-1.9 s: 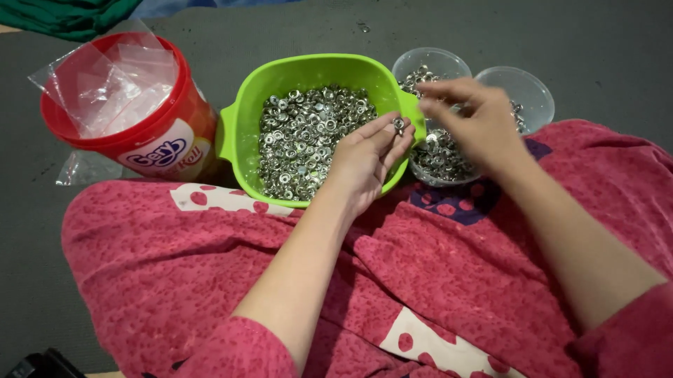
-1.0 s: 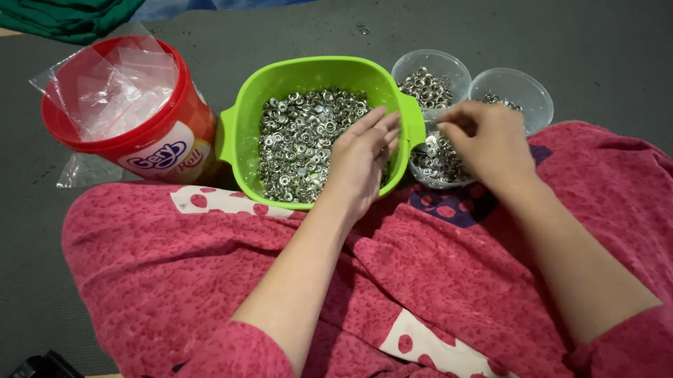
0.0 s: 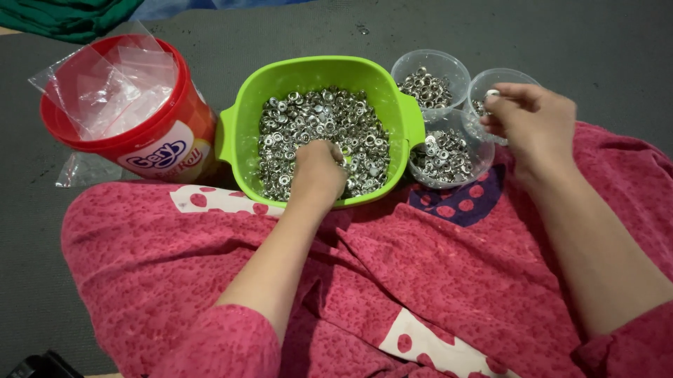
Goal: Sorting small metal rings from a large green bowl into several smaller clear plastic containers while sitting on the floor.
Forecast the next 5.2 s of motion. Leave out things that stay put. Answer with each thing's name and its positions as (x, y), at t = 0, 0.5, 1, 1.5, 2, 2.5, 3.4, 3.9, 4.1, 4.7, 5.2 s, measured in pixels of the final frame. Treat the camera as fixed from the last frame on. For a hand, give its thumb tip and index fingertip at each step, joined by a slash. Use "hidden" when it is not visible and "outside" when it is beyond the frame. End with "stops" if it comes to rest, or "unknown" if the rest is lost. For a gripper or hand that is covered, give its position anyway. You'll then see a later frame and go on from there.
small silver metal ring: hidden (352, 157) (373, 143) (388, 134) hidden hidden hidden hidden hidden hidden hidden
small silver metal ring: hidden hidden hidden hidden hidden hidden hidden (387, 136) (428, 121) hidden hidden
left hand: (338, 177)/(342, 165) (350, 158)/(351, 164) (368, 144)/(370, 147) (365, 137)/(366, 139) (371, 143)/(372, 154) (372, 141)/(376, 149) (357, 161)/(362, 166) (368, 155)/(371, 128) (361, 175)/(360, 159) (355, 166)/(358, 159) (358, 160)/(362, 140)
right hand: (492, 104)/(493, 91) (493, 105)/(496, 88) (377, 155)/(377, 136) (395, 133)/(393, 127) (455, 105)/(470, 58) (381, 148)/(384, 139) (498, 115)/(520, 83) (392, 139)/(392, 132) (433, 127)/(437, 121) (391, 155)/(386, 131) (400, 138)/(397, 134)

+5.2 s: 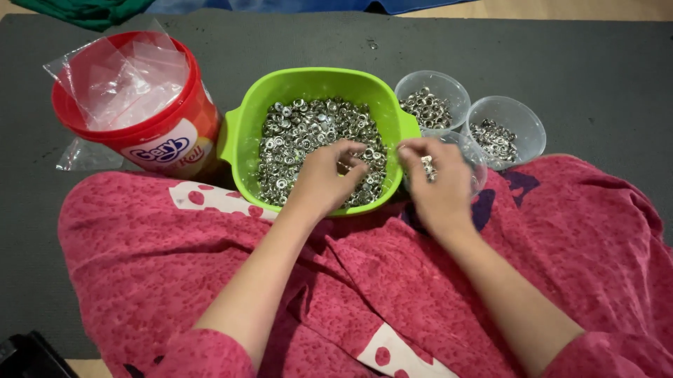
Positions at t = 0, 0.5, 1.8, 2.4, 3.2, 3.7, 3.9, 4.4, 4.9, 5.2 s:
small silver metal ring: hidden hidden hidden hidden (377, 159) (419, 136) hidden hidden hidden hidden
left hand: (361, 170)/(367, 150) (351, 185)/(352, 184) (356, 171)/(356, 171) (363, 173)/(363, 160) (374, 169)/(376, 176) (362, 174)/(367, 163) (358, 182)/(361, 173) (378, 168)/(380, 165) (352, 189)/(356, 183) (368, 162)/(369, 166)
right hand: (405, 151)/(402, 148) (438, 134)/(442, 103) (476, 129)/(485, 101) (410, 143)/(413, 139) (382, 170)/(377, 151) (419, 137)/(422, 141) (435, 149)/(439, 138) (391, 167)/(389, 154) (436, 153)/(434, 133) (396, 159)/(393, 147)

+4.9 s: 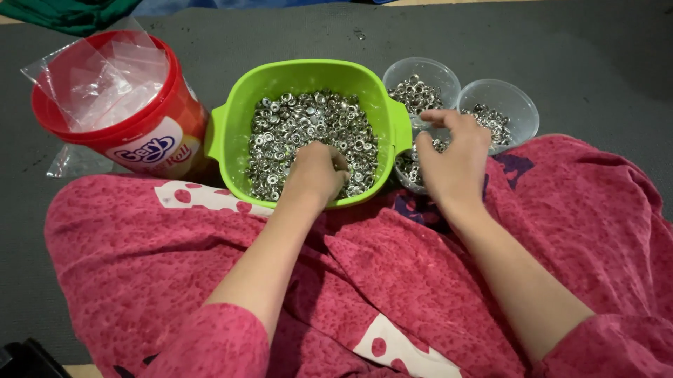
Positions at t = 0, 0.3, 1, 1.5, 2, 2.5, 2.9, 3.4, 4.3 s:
small silver metal ring: hidden (365, 145) (431, 109) hidden hidden hidden hidden hidden hidden
small silver metal ring: hidden hidden hidden hidden hidden (352, 146) (383, 123) hidden hidden
left hand: (343, 180)/(346, 174) (356, 152)/(358, 156) (335, 174)/(341, 169) (342, 176)/(339, 168) (348, 163)/(347, 164) (349, 145)/(352, 146) (383, 124)/(383, 121) (355, 177)/(351, 167) (362, 137)/(360, 135)
right hand: (424, 140)/(421, 120) (384, 147)/(379, 136) (430, 109)/(438, 102) (417, 131)/(426, 91) (390, 142)/(392, 108) (350, 166)/(357, 137) (383, 135)/(394, 123) (428, 118)/(428, 115) (369, 144)/(373, 137)

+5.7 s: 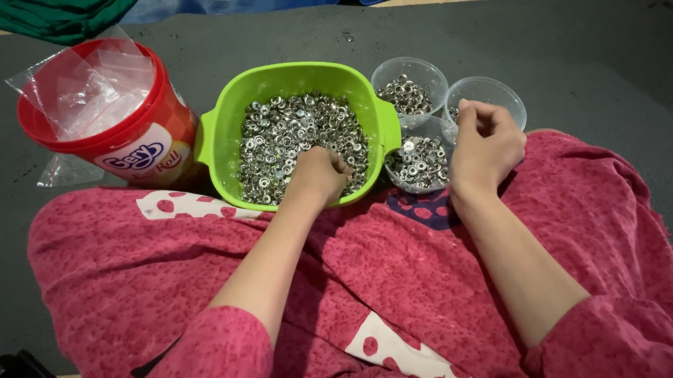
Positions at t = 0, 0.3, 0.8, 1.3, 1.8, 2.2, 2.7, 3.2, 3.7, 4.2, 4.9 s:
small silver metal ring: hidden hidden hidden (356, 146) (366, 134) (360, 138) (412, 118) (441, 112) hidden hidden hidden
left hand: (347, 180)/(348, 178) (343, 179)/(347, 178) (350, 168)/(352, 166) (358, 154)/(355, 146) (363, 158)/(357, 137) (361, 151)/(352, 132) (366, 149)/(357, 141) (356, 187)/(354, 177) (359, 155)/(357, 148) (354, 142)/(358, 142) (356, 138)/(355, 137)
right hand: (465, 108)/(464, 109) (464, 117)/(468, 111) (462, 111)/(452, 108) (362, 154)/(359, 137) (371, 140)/(370, 131) (368, 144)/(368, 140) (421, 114)/(418, 116) (441, 119)/(449, 117) (374, 139)/(375, 120) (365, 150)/(364, 140) (358, 150)/(360, 144)

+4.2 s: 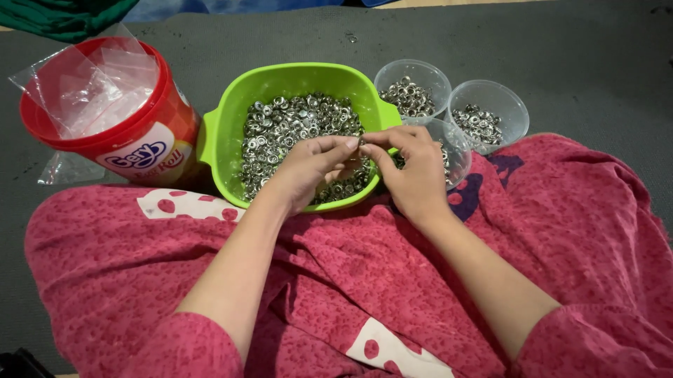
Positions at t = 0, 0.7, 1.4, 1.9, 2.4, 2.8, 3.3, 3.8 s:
small silver metal ring: (361, 142) (358, 143) (434, 122) (441, 118) hidden hidden hidden hidden
left hand: (356, 143)/(359, 143) (358, 139)/(357, 138) (354, 133)/(351, 136) (360, 145)/(356, 137) (370, 150)/(372, 138) (405, 156)/(412, 134) (351, 175)/(358, 160) (355, 148)/(356, 145)
right hand: (367, 151)/(366, 141) (360, 151)/(362, 145) (441, 130)/(437, 124) (446, 125)/(445, 118) (474, 112)/(474, 102) (474, 111)/(485, 98) (546, 86)/(548, 74) (499, 100)/(498, 91)

